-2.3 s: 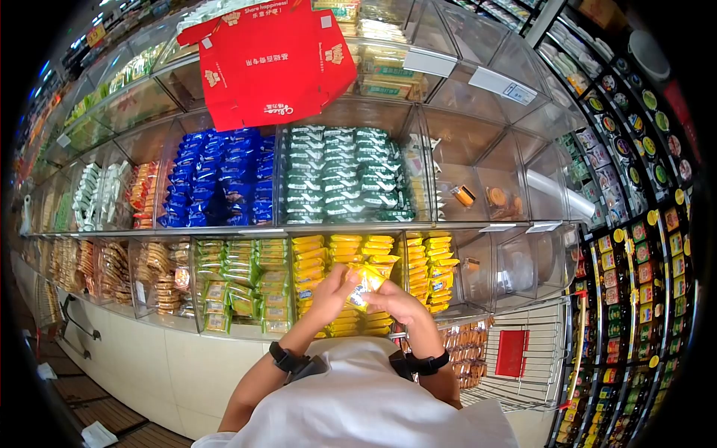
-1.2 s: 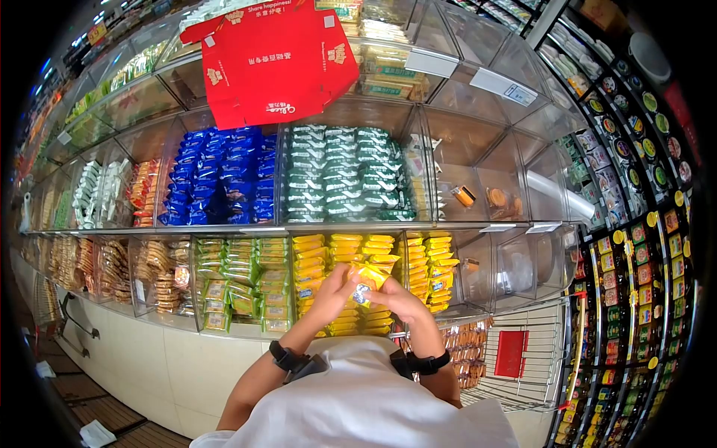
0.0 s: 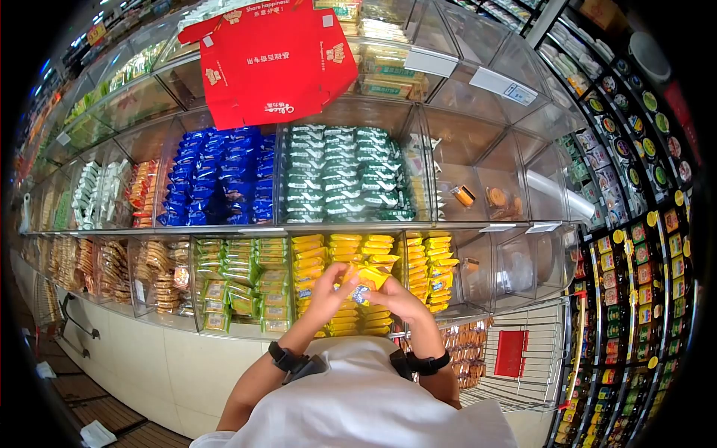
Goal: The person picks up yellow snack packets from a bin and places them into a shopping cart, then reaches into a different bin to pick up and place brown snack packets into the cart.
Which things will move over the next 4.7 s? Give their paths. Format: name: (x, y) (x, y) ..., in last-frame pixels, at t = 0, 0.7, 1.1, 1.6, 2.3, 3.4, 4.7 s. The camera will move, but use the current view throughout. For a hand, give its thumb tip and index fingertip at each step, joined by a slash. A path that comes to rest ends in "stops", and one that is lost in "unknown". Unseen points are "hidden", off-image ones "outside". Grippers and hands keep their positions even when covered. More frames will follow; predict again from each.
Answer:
yellow snack packet: (365, 283) (365, 283) (366, 284) (367, 284) (366, 284) (367, 284) (355, 308)
left hand: (356, 280)/(351, 272) (357, 280)/(352, 270) (358, 280)/(351, 270) (358, 281)/(350, 271) (358, 281)/(351, 270) (358, 283)/(352, 271) (348, 286)/(347, 286)
right hand: (363, 293)/(357, 272) (364, 294)/(358, 274) (364, 295)/(359, 273) (364, 295)/(358, 274) (364, 296)/(357, 275) (366, 295)/(361, 278) (364, 322)/(355, 292)

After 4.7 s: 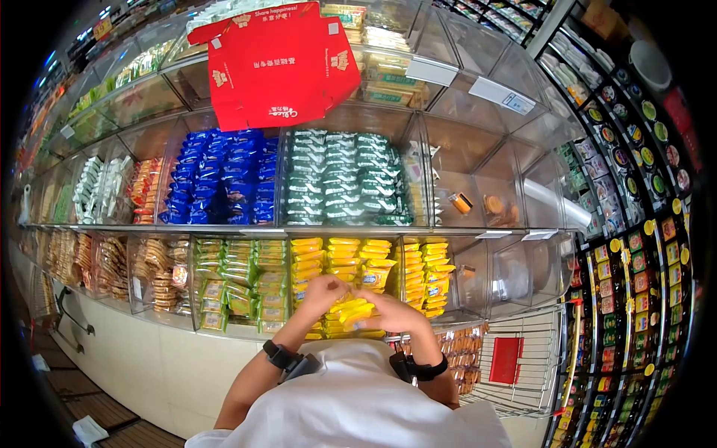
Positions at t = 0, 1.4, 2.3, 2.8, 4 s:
yellow snack packet: (352, 310) (343, 316) (338, 315) stops

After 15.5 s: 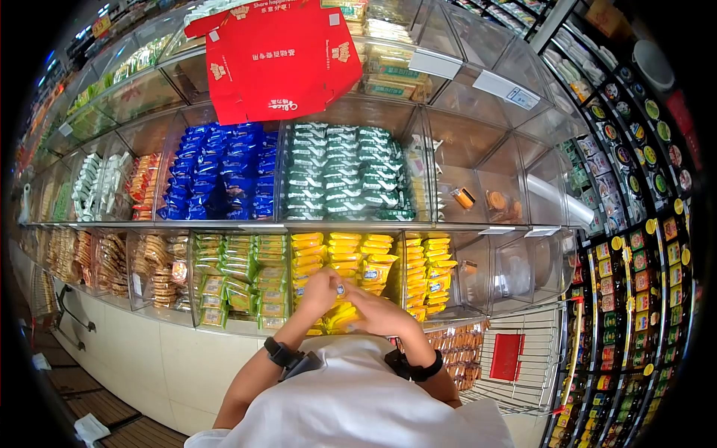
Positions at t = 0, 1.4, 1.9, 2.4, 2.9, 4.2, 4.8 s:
left hand: (335, 281)/(334, 280) (339, 269)/(338, 265) (339, 271)/(339, 267) (334, 275)/(333, 266) (338, 278)/(330, 269) (338, 284)/(334, 275) (340, 285)/(338, 279)

